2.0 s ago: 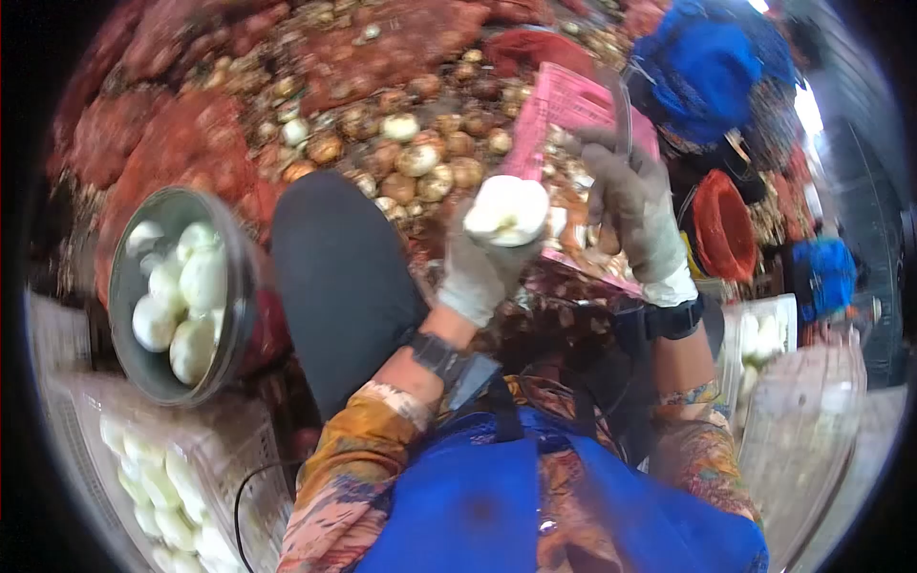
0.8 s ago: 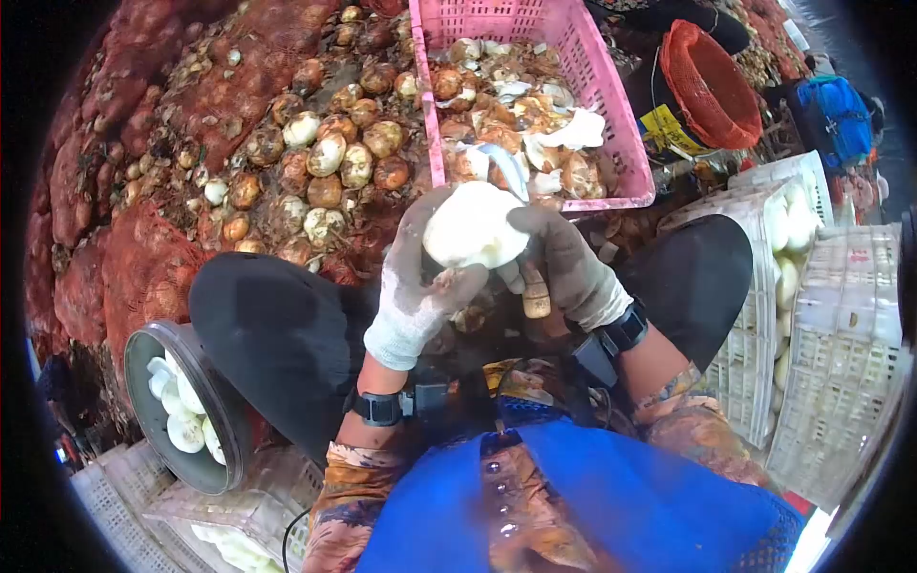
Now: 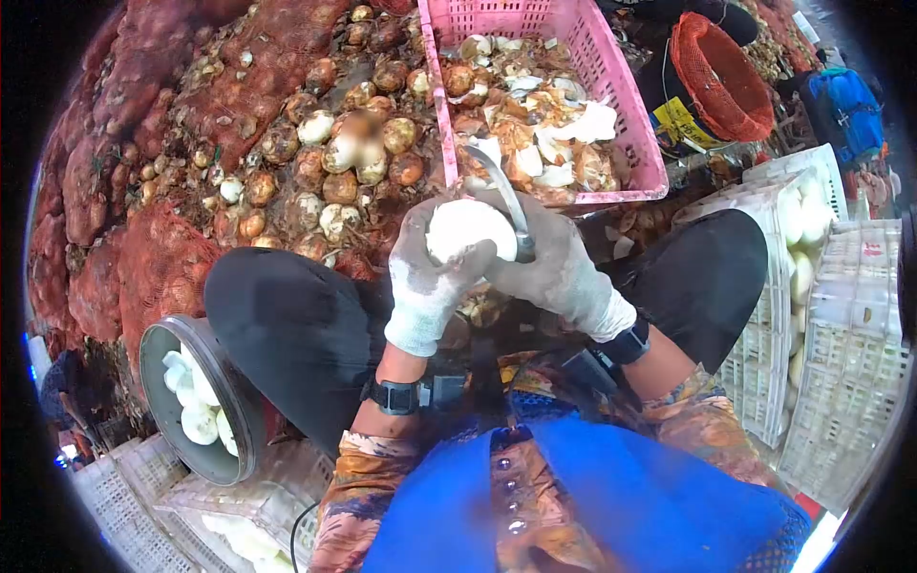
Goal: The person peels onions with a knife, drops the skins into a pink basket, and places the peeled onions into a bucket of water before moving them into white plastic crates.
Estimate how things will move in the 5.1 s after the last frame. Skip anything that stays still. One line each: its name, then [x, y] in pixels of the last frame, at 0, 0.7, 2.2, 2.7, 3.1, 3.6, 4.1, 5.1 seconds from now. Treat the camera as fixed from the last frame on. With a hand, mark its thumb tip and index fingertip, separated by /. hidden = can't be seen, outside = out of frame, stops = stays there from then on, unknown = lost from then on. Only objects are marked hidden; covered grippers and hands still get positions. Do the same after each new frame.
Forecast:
curved knife with wooden handle: [516, 218] [524, 222] [545, 198] [567, 181] [563, 184] hidden hidden hidden
partly peeled white onion: [471, 233] [481, 235] [499, 211] [511, 195] [503, 196] [489, 200] [387, 249] [473, 308]
grey work glove: [556, 269] [562, 253] [585, 233] [591, 248] [585, 244] hidden hidden [563, 257]
left hand: [483, 243]/[446, 201] [485, 220]/[463, 215] [406, 140]/[409, 125] [493, 214]/[455, 198] [439, 199]/[441, 206] [489, 230]/[462, 211] [361, 238]/[367, 213] [488, 325]/[494, 277]
right hand: [482, 261]/[488, 200] [501, 238]/[491, 232] [530, 202]/[514, 208] [533, 211]/[537, 174] [543, 205]/[519, 173] [494, 223]/[482, 174] [464, 272]/[438, 228] [507, 252]/[480, 230]

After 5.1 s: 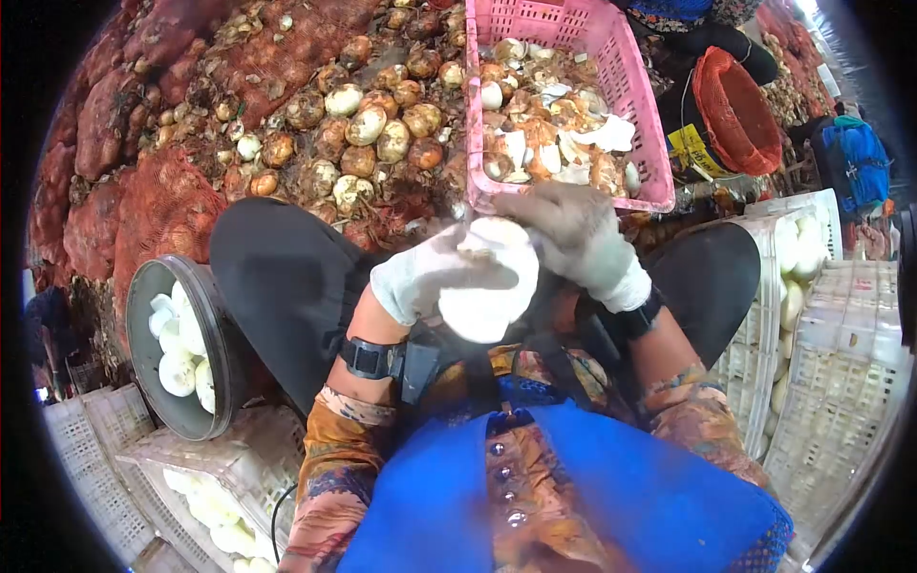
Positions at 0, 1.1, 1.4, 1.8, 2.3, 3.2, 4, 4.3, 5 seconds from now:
curved knife with wooden handle: hidden [542, 179] [546, 132] [207, 161] [523, 145] [480, 145] [564, 179] [535, 181] [466, 148]
partly peeled white onion: [490, 275] [501, 216] [494, 178] hidden hidden hidden hidden hidden hidden
grey work glove: [580, 239] [582, 242] [589, 215] [303, 203] [558, 202] [565, 210] hidden hidden hidden
left hand: [505, 290]/[513, 249] [467, 198]/[463, 182] [426, 169]/[427, 164] [420, 172]/[423, 161] [505, 204]/[489, 164] [513, 198]/[504, 185] [555, 238]/[535, 202] [541, 255]/[537, 220] [468, 185]/[450, 163]
right hand: [528, 229]/[508, 203] [529, 209]/[527, 207] [509, 179]/[496, 154] [147, 234]/[175, 213] [521, 139]/[491, 118] [584, 137]/[516, 135] [525, 166]/[487, 171] [508, 174]/[478, 178] [478, 223]/[471, 209]

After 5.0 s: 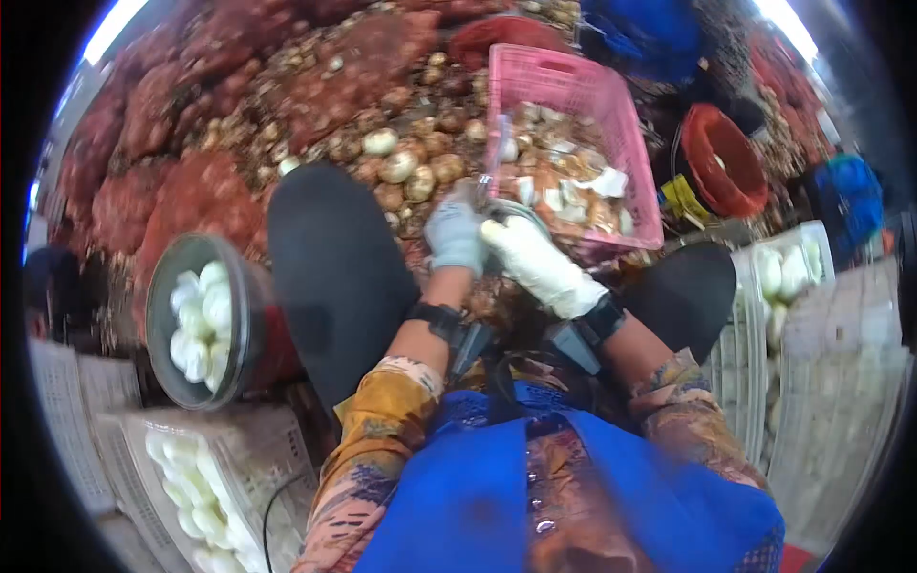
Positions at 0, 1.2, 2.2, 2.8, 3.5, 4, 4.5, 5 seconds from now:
curved knife with wooden handle: [484, 183] [528, 132] [565, 211] [550, 207] [554, 209] [554, 209] [554, 209] hidden
grey work glove: hidden [569, 264] [632, 247] [632, 243] [632, 237] [632, 237] [632, 237] hidden
left hand: [484, 211]/[471, 194] [556, 192]/[549, 170] [551, 217]/[559, 201] [535, 206]/[536, 173] [491, 118]/[495, 113] [561, 158]/[575, 143] [577, 116]/[559, 111] [628, 98]/[595, 111]
right hand: [491, 230]/[486, 223] [587, 241]/[577, 230] [651, 202]/[654, 197] [628, 204]/[625, 201] [661, 187]/[655, 178] [622, 176]/[607, 168] [590, 163]/[570, 161] [617, 61]/[571, 82]

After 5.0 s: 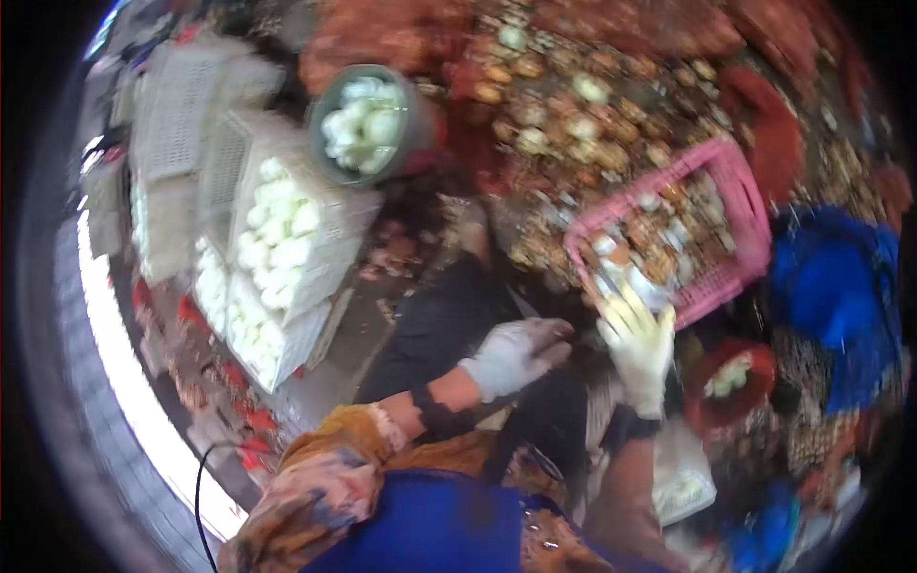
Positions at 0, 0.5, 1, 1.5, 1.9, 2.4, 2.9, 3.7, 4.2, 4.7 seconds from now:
peeled white onion: hidden hidden hidden hidden hidden [363, 121] [376, 124] [385, 103] [376, 108] [253, 203]
left hand: [563, 350]/[567, 329] [460, 307]/[470, 306] [340, 222]/[342, 233] [392, 238]/[405, 240] [430, 246]/[436, 243] [396, 238]/[412, 236] [387, 235]/[401, 233] [400, 238]/[412, 238] [387, 241]/[400, 239] [404, 249]/[417, 248]
right hand: [673, 310]/[628, 287] [518, 159]/[458, 159] [354, 159]/[359, 164] [338, 125]/[341, 105] [322, 140]/[336, 132] [356, 120]/[370, 107] [385, 130]/[379, 115] [375, 112]/[385, 105] [373, 107]/[374, 105] [246, 199]/[248, 194]

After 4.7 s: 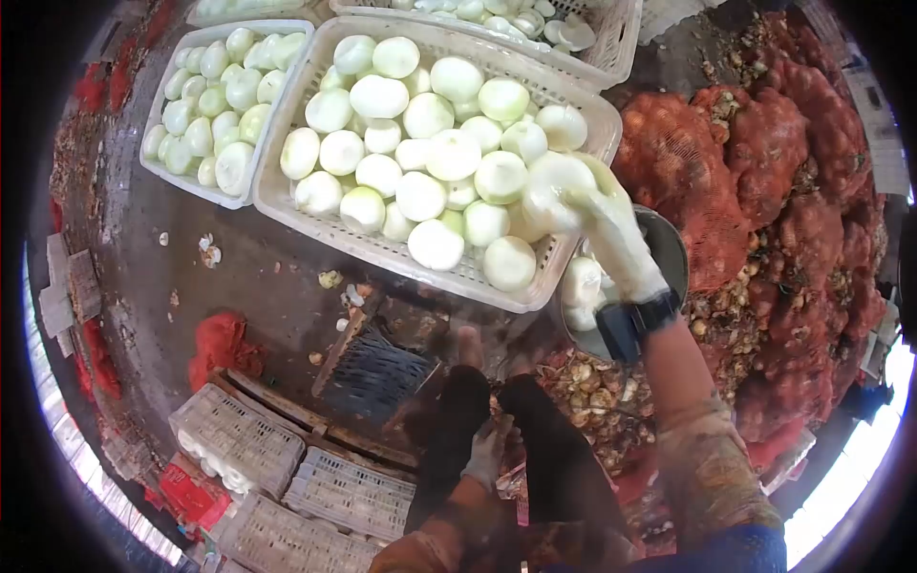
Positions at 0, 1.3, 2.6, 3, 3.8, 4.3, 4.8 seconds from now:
peeled white onion: [436, 244] [436, 244] [436, 244] [436, 244] [436, 244] [413, 237] [574, 128]
left hand: [511, 422]/[512, 422] [492, 412]/[502, 408] [499, 406]/[503, 403] [499, 409]/[505, 406] [493, 417]/[490, 409] [495, 419]/[499, 415] [495, 419]/[497, 423]
right hand: [574, 189]/[566, 157] [324, 168]/[330, 159] [322, 165]/[328, 152] [332, 195]/[338, 176] [518, 88]/[531, 73] [373, 246]/[381, 240] [564, 152]/[588, 112]

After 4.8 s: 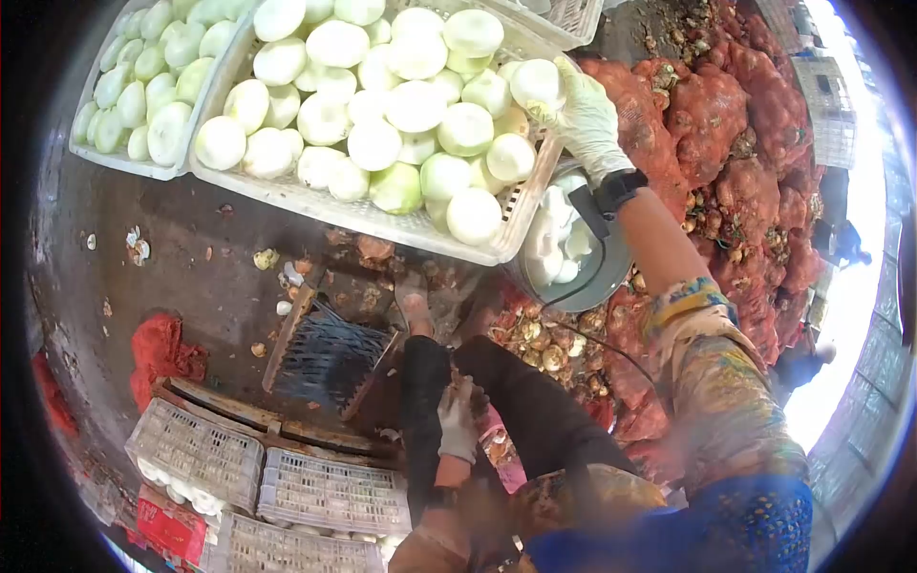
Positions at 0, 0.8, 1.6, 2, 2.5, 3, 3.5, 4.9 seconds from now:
peeled white onion: hidden hidden [551, 260] [590, 238] [586, 241] [451, 188] [321, 134] [324, 133]
large peeled white onion: hidden hidden [549, 244] [549, 244] [549, 244] hidden hidden [583, 245]
left hand: [469, 384]/[470, 388] [475, 386]/[478, 386] [489, 389]/[490, 385] [490, 384]/[496, 386] [504, 385]/[500, 390] [490, 377]/[492, 377] [463, 380]/[468, 377] [504, 388]/[501, 386]
right hand: [535, 104]/[560, 67] [502, 104]/[494, 69] [546, 266]/[551, 252] [586, 264]/[598, 234] [580, 237]/[587, 216] [462, 239]/[464, 124] [321, 163]/[304, 118] [599, 228]/[567, 235]

